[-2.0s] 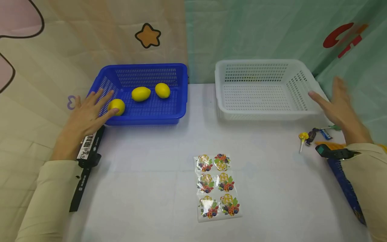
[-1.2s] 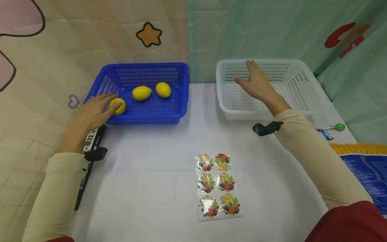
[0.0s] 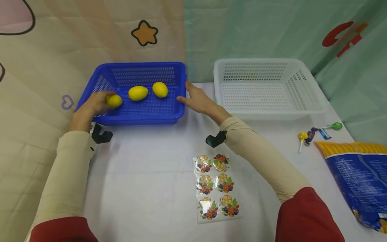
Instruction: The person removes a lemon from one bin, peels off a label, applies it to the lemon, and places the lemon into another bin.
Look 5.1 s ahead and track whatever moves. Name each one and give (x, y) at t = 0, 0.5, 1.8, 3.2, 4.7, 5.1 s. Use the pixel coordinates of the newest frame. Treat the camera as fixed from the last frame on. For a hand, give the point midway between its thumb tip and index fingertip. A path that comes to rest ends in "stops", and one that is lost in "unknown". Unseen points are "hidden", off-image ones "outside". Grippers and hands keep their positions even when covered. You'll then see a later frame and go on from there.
yellow lemon: (114, 101) (110, 95) (170, 92) (207, 125) (206, 137) (205, 139)
left hand: (111, 100) (108, 93) (166, 92) (204, 125) (204, 136) (206, 137)
right hand: (180, 88) (180, 88) (184, 91) (209, 124) (219, 144) (219, 161)

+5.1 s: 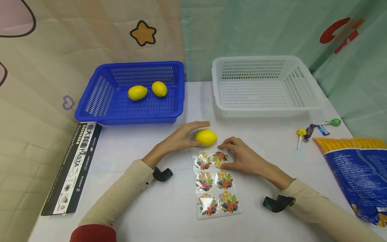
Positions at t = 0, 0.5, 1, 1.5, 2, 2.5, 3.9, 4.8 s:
sheet of fruit stickers: (216, 184) (216, 183) (214, 171) (214, 169) (215, 179) (214, 189) stops
round fruit sticker: (203, 161) (203, 161) (201, 150) (203, 148) (206, 146) (205, 144) (202, 146) (206, 145)
round fruit sticker: (220, 159) (222, 160) (221, 148) (223, 147) (223, 155) (220, 165) stops
left hand: (206, 136) (205, 133) (203, 139) (203, 145) (203, 143) (202, 141) (202, 141) (206, 139)
right hand: (219, 159) (219, 161) (219, 152) (221, 151) (221, 159) (230, 158) (200, 145) (199, 145)

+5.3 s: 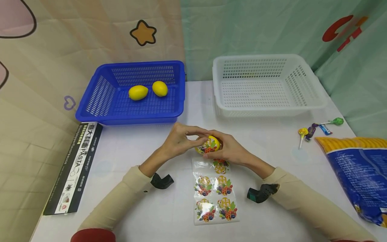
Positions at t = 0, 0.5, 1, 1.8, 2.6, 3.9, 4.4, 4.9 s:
yellow lemon: (209, 144) (210, 142) (211, 142) (214, 139) (212, 137) (212, 126) (238, 95) (240, 102)
round fruit sticker: (208, 145) (208, 143) (209, 143) (213, 139) (212, 137) (212, 126) (238, 93) (242, 102)
left hand: (206, 138) (207, 135) (207, 136) (212, 139) (211, 138) (212, 126) (238, 93) (238, 101)
right hand: (200, 145) (202, 143) (203, 142) (207, 140) (206, 138) (325, 85) (322, 88) (322, 89)

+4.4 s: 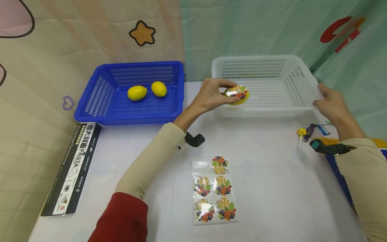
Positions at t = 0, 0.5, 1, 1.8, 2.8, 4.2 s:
yellow lemon: (236, 95) (239, 103) (237, 104) (231, 104) stops
round fruit sticker: (236, 93) (241, 102) (239, 103) (232, 103) stops
left hand: (237, 93) (237, 101) (234, 102) (232, 93) (147, 84) (134, 93)
right hand: (320, 89) (320, 90) (320, 89) (320, 89) (298, 76) (176, 93)

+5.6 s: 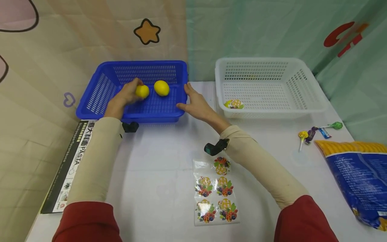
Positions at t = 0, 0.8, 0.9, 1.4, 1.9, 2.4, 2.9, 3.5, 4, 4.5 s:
yellow lemon: (141, 91) (137, 84) (139, 84) (160, 90) (184, 100) (204, 109) (211, 126) (210, 133) stops
left hand: (140, 90) (135, 81) (135, 80) (156, 90) (180, 98) (197, 108) (205, 125) (205, 131) stops
right hand: (180, 93) (179, 93) (179, 93) (181, 93) (185, 96) (205, 109) (212, 125) (210, 132) (210, 132) (226, 138)

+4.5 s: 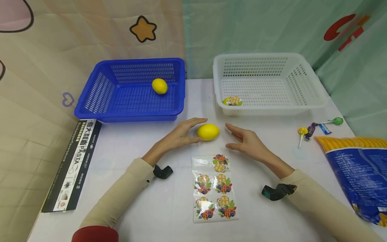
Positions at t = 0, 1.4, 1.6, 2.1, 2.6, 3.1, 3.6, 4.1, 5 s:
round fruit sticker: (221, 163) (220, 161) (218, 161) (213, 153) (209, 142) (207, 133) (207, 134) stops
left hand: (204, 131) (217, 157) (216, 156) (210, 151) (204, 140) (201, 130) (201, 131) (204, 128) (207, 130)
right hand: (225, 136) (220, 163) (221, 164) (231, 139) (211, 131) (203, 135) (202, 134) (200, 138) (203, 136)

